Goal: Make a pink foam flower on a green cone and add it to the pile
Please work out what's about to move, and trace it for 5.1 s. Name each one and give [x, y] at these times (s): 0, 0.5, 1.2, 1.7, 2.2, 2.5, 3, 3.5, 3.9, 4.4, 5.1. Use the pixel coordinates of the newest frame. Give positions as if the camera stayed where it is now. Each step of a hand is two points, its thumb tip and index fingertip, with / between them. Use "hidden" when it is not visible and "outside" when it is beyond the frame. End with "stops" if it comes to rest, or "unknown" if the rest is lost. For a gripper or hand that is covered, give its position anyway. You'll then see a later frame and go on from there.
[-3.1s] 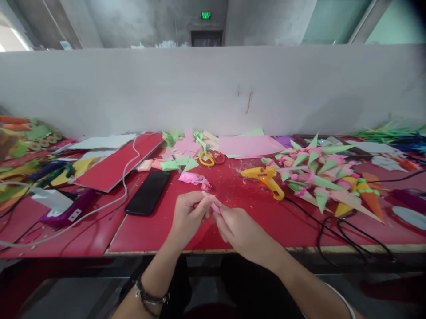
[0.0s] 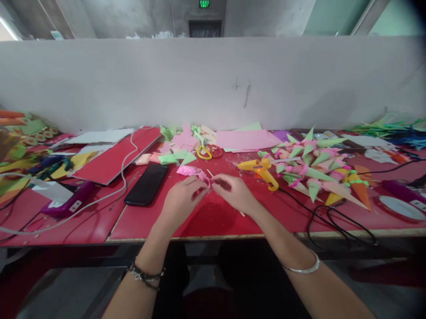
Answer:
curled pink foam petal cluster: [207, 182] [208, 182] [209, 182] [209, 183] [210, 183] [207, 182] [206, 181] [203, 186] [209, 192] stops
curled pink foam petal cluster: [197, 174] [197, 174] [197, 174] [197, 174] [197, 174] [197, 174] [197, 174] [197, 174] [197, 174] [201, 174] [211, 173]
left hand: [206, 190]/[207, 191] [208, 192]/[209, 192] [205, 189]/[205, 191] [206, 190]/[206, 191] [213, 194]/[209, 195] [208, 190]/[207, 192] [208, 190]/[205, 194] [198, 195]/[199, 195] [192, 185]/[194, 182] [201, 172]/[197, 173] [207, 176]/[205, 178]
right hand: [213, 185]/[209, 182] [213, 186]/[208, 183] [216, 183]/[211, 181] [218, 184]/[215, 185] [219, 183]/[220, 184] [218, 182]/[213, 183] [217, 184]/[210, 182] [212, 195]/[205, 188] [216, 201]/[207, 190] [219, 188]/[214, 188] [214, 181]/[214, 172]

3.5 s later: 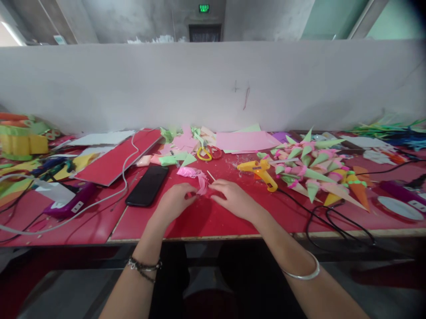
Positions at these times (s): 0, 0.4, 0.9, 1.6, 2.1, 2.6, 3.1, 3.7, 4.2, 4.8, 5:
curled pink foam petal cluster: [203, 186] [209, 193] [209, 193] [209, 193] [209, 193] [209, 193] [209, 193] [208, 192] [205, 197] [209, 195] [207, 191]
curled pink foam petal cluster: hidden [201, 176] [200, 176] [210, 174] [216, 180] [215, 179] [216, 176] [221, 182] [221, 190] [223, 192] [224, 195]
left hand: [197, 196]/[198, 196] [192, 185]/[194, 183] [201, 173]/[197, 174] [206, 176]/[204, 179] [212, 183]/[211, 183] [211, 182]/[210, 182] [207, 180]/[207, 179] [208, 195]/[205, 193] [197, 193]/[201, 197] [207, 198]/[206, 197] [202, 189]/[204, 191]
right hand: [212, 196]/[205, 188] [215, 202]/[207, 190] [219, 188]/[214, 189] [214, 182]/[214, 173] [219, 184]/[215, 182] [222, 180]/[220, 184] [225, 178]/[222, 183] [228, 179]/[225, 181] [225, 184]/[219, 183] stops

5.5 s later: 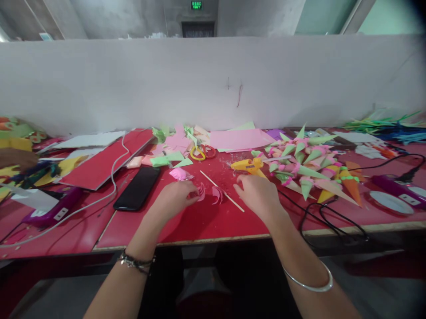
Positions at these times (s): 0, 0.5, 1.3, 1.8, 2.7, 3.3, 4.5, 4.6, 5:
yellow hot glue gun: [254, 167] [254, 167] [260, 156] [229, 160] [231, 159] [237, 161] [237, 169] stops
curled pink foam petal cluster: [200, 192] [204, 190] [203, 172] [214, 186] [223, 181] [198, 170] [199, 173] stops
left hand: [199, 197]/[197, 198] [204, 191]/[198, 195] [187, 179]/[193, 178] [203, 192]/[207, 190] [222, 191]/[217, 190] [190, 178]/[194, 177] [186, 180]/[191, 181] stops
right hand: [237, 185]/[238, 186] [251, 180]/[258, 186] [256, 166]/[260, 161] [221, 172]/[225, 177] [221, 172]/[225, 174] [225, 173]/[233, 178] [231, 186]/[236, 180] stops

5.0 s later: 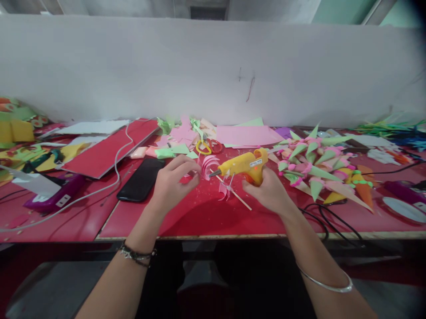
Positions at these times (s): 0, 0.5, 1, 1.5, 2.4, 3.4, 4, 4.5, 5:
yellow hot glue gun: [249, 164] [250, 163] [251, 162] [253, 160] [257, 158] [254, 166] stops
curled pink foam petal cluster: [209, 167] [209, 167] [209, 166] [209, 166] [210, 167] [193, 164] [202, 193] [207, 200] [205, 199]
curled pink foam petal cluster: [224, 191] [224, 191] [224, 191] [224, 191] [224, 191] [224, 191] [221, 194] [218, 204] [217, 201]
left hand: [195, 174]/[200, 175] [196, 174]/[199, 176] [196, 174]/[200, 176] [196, 174]/[200, 176] [197, 174]/[200, 177] [186, 167]/[188, 166] [195, 197]/[197, 197] [201, 204]/[203, 205] [200, 203]/[201, 202]
right hand: [243, 182]/[245, 176] [244, 180]/[248, 177] [246, 179]/[252, 177] [247, 177]/[250, 175] [246, 172]/[252, 167] [247, 184]/[245, 183] [225, 187]/[221, 187] [223, 198]/[224, 201] [225, 199]/[227, 200]

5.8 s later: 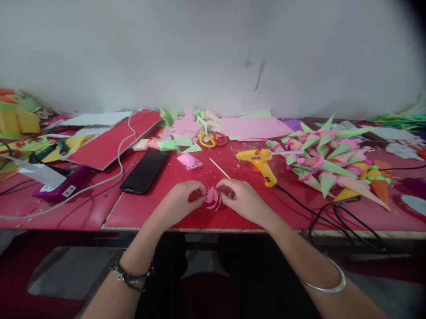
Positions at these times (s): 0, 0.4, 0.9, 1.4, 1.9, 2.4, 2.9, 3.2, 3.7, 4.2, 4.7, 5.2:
curled pink foam petal cluster: [210, 197] [211, 199] [214, 192] [214, 187] [214, 185] [214, 185] [213, 193] [212, 199] stops
curled pink foam petal cluster: [216, 199] [217, 200] [217, 195] [217, 189] [217, 187] [217, 187] [218, 196] [218, 201] stops
left hand: [203, 198]/[206, 198] [205, 198]/[206, 198] [213, 197]/[212, 198] [210, 194]/[212, 195] [208, 192]/[210, 192] [208, 191]/[210, 192] [207, 190]/[207, 191] [210, 193]/[209, 193] [212, 194]/[208, 196] [211, 198]/[206, 201] stops
right hand: [223, 195]/[217, 194] [221, 193]/[217, 194] [223, 190]/[220, 194] [223, 191]/[218, 195] [223, 191]/[218, 198] [222, 192]/[218, 199] [220, 190]/[218, 195] [219, 190]/[218, 195] [219, 192]/[217, 197] [221, 196]/[220, 199] [222, 195]/[220, 201] [223, 198]/[227, 203]

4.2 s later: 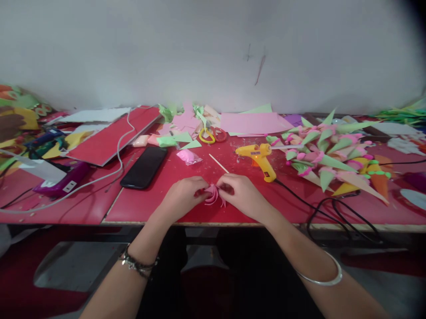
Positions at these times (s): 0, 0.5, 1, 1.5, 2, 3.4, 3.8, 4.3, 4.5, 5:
curled pink foam petal cluster: [212, 194] [212, 194] [212, 194] [211, 195] [209, 190] [214, 183] [215, 183] [214, 184] [213, 183] [208, 184]
curled pink foam petal cluster: [217, 196] [217, 195] [216, 196] [216, 195] [214, 190] [217, 184] [218, 184] [218, 185] [216, 183] [212, 184]
left hand: [210, 193]/[205, 196] [211, 192]/[203, 196] [209, 194]/[204, 198] [208, 194]/[205, 198] [206, 191]/[204, 194] [204, 185]/[212, 184] [195, 179]/[204, 171] [189, 152]/[188, 144] [193, 148]/[188, 144] [194, 144]/[191, 140]
right hand: [220, 191]/[219, 194] [221, 190]/[219, 195] [222, 193]/[226, 198] [220, 194]/[228, 198] [219, 195]/[220, 193] [213, 192]/[210, 175] [214, 191]/[212, 180] [215, 191]/[212, 179] [215, 193]/[212, 175] [218, 194]/[216, 170]

